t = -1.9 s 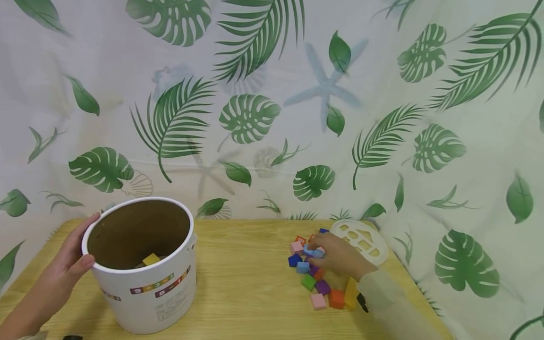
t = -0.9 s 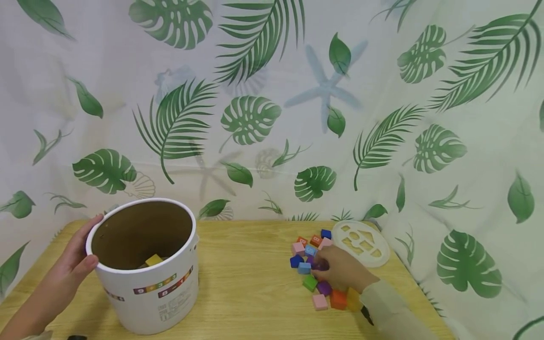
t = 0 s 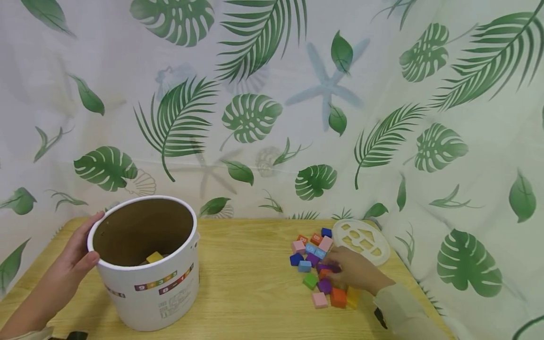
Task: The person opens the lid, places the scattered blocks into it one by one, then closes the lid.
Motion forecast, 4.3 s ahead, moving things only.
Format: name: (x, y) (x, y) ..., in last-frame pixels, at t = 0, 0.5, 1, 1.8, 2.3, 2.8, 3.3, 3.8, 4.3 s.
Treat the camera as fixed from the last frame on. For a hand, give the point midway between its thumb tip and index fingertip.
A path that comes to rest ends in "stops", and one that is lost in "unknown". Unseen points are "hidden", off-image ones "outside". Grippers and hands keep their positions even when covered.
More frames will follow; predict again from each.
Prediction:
long purple block: (327, 268) (325, 266) (326, 266) (330, 267) (264, 226) (156, 223) hidden hidden hidden
right hand: (329, 263) (334, 261) (339, 261) (342, 264) (285, 227) (194, 222) (182, 230) (266, 227) (328, 253)

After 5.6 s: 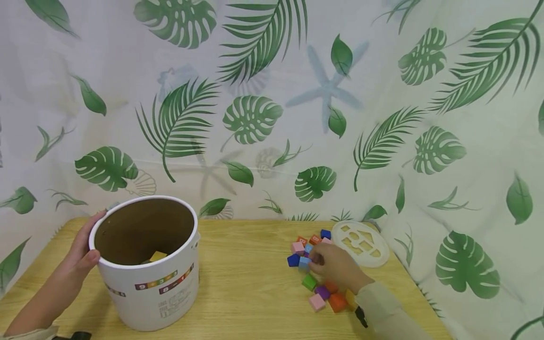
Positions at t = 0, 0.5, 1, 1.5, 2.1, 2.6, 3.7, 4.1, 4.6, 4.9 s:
flat light blue block: (304, 263) (286, 224) (237, 203) (182, 201) (141, 222) (134, 244) hidden hidden hidden hidden
right hand: (314, 255) (296, 223) (253, 205) (205, 204) (170, 220) (164, 235) (165, 232) (171, 219) (187, 225) (230, 225)

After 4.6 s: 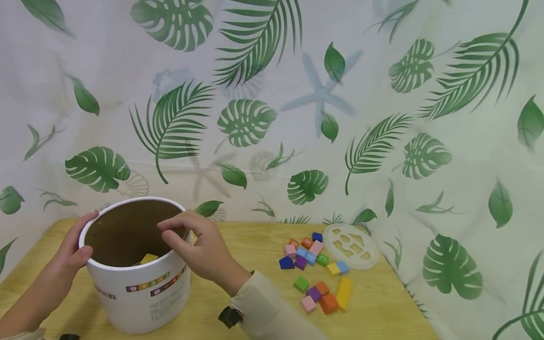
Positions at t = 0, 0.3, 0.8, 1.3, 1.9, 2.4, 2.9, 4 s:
light blue cube: (311, 258) (311, 258) (311, 258) (311, 258) (309, 257) (309, 257) (309, 253) (251, 225)
right hand: (180, 226) (223, 226) (305, 238) (320, 252) (317, 253) (316, 252) (315, 248) (262, 221)

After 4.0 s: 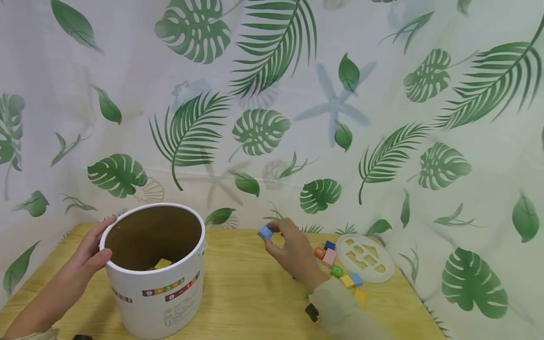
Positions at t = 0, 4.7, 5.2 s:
right hand: (275, 228) (313, 253) (312, 247)

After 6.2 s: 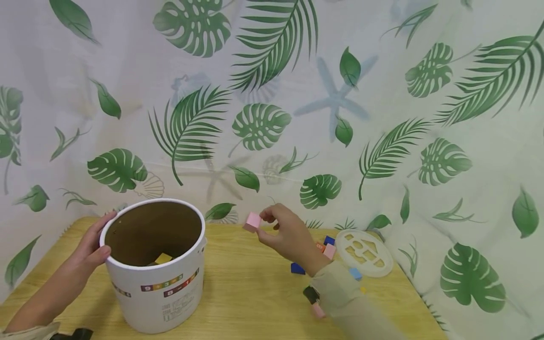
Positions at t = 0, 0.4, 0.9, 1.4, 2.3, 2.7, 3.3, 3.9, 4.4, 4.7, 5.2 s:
pink cube: (252, 222) (222, 218) (185, 218) (168, 223) hidden hidden hidden hidden hidden hidden hidden
right hand: (269, 221) (242, 216) (209, 218) (193, 220) (176, 235) (177, 228) (187, 230) (261, 232) (329, 246) (341, 256) (340, 260)

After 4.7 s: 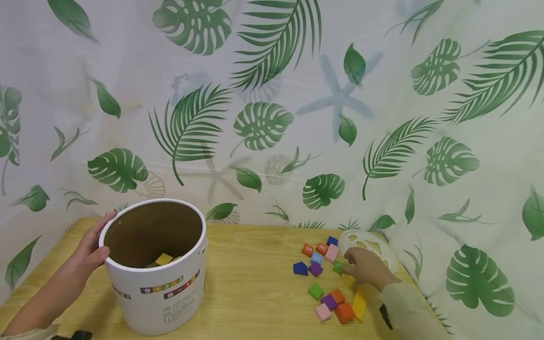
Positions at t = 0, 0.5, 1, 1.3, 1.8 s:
green printed cube: (338, 267) (338, 267) (340, 265) (337, 257) (322, 247)
right hand: (344, 257) (344, 261) (345, 258) (341, 253) (328, 242)

